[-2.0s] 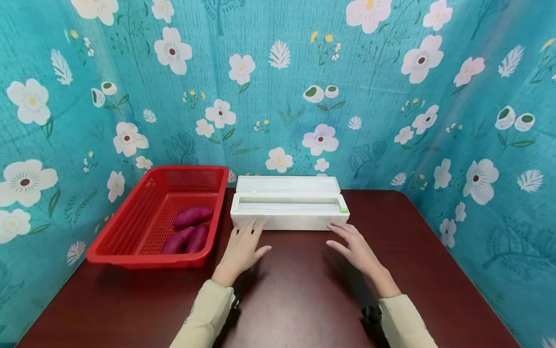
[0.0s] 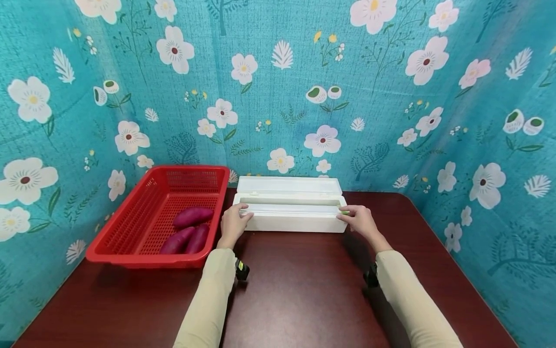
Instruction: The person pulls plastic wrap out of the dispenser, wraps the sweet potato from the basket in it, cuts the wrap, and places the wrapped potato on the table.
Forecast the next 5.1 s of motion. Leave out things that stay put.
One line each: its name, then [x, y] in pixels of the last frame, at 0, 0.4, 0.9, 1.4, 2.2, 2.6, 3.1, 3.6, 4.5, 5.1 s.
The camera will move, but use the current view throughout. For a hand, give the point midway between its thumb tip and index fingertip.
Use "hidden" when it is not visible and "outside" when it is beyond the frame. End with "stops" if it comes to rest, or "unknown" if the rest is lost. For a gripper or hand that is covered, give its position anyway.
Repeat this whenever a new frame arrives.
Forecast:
right hand: [343, 213] [341, 213] [342, 214] [341, 213] [341, 208] stops

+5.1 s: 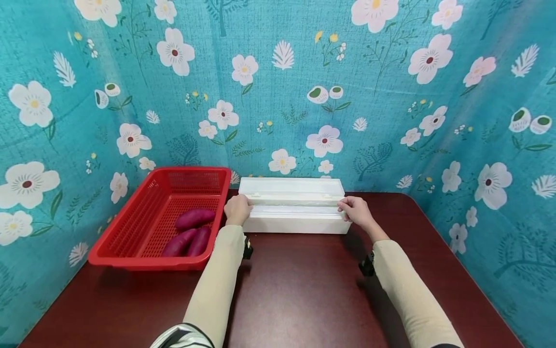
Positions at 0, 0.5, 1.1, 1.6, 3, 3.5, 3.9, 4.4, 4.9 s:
left hand: [256, 207] [253, 203] [253, 200] [254, 197] [255, 207] [255, 213] [251, 212] [256, 215] [260, 219]

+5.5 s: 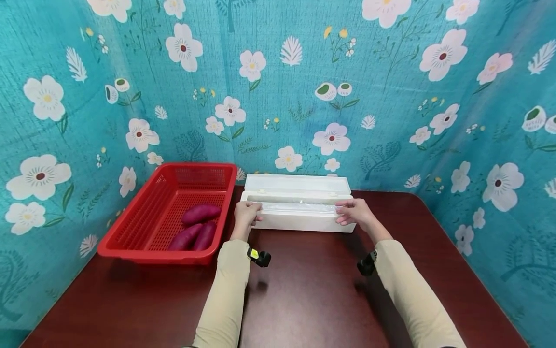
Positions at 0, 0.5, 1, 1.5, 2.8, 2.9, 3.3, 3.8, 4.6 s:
clear plastic wrap sheet: [299, 207] [299, 204] [300, 200] [300, 199] [300, 196] [300, 195] [301, 193] [301, 188] [302, 180]
left hand: [264, 207] [261, 203] [261, 193] [262, 189] [261, 184] [261, 183] [260, 176] [260, 167] [259, 148]
right hand: [341, 208] [346, 200] [347, 196] [349, 197] [349, 191] [350, 189] [352, 184] [355, 175] [359, 155]

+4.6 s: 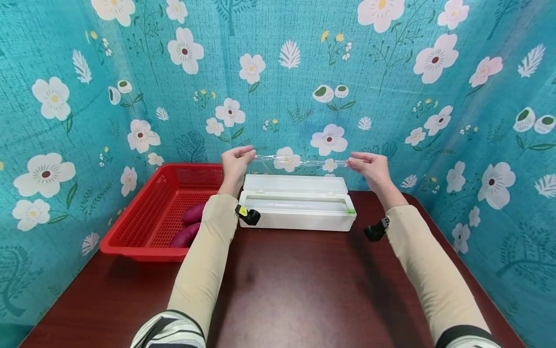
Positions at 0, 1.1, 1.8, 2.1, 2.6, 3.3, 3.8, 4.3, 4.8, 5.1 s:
clear plastic wrap sheet: [300, 179] [301, 168] [302, 169] [301, 175] [301, 190] [301, 223] [300, 262] [297, 277] stops
left hand: [258, 148] [256, 126] [253, 127] [249, 136] [243, 157] [237, 213] [242, 275] [247, 307] [248, 318] [250, 322]
right hand: [355, 155] [362, 135] [372, 135] [377, 147] [383, 172] [389, 233] [376, 280] [363, 311] [355, 315] [354, 316]

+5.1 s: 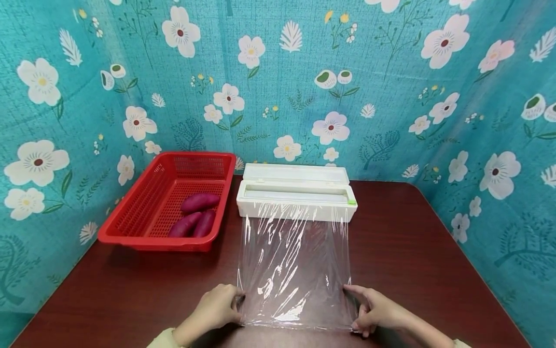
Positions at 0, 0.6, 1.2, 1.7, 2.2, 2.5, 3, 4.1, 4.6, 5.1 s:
left hand: [251, 312] [247, 311] [250, 305] [244, 301] [245, 299] [246, 299] [244, 282] [212, 191] [202, 171] [194, 166]

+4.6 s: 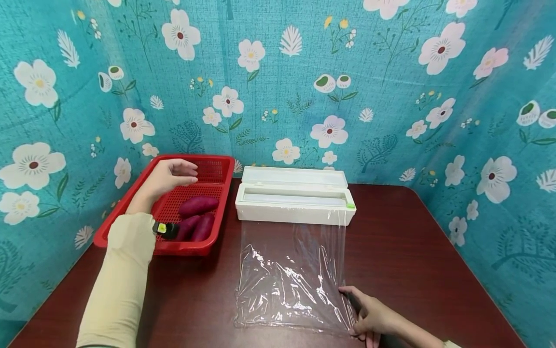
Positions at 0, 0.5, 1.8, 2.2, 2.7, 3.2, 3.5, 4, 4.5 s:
purple sweet potato: [198, 205] [198, 205] [198, 205] [198, 205] [199, 204] [199, 203] [194, 198] [192, 188] [200, 181]
left hand: [201, 173] [193, 169] [199, 196] [196, 196] [198, 199] [198, 201] [195, 193] [190, 184] [196, 177]

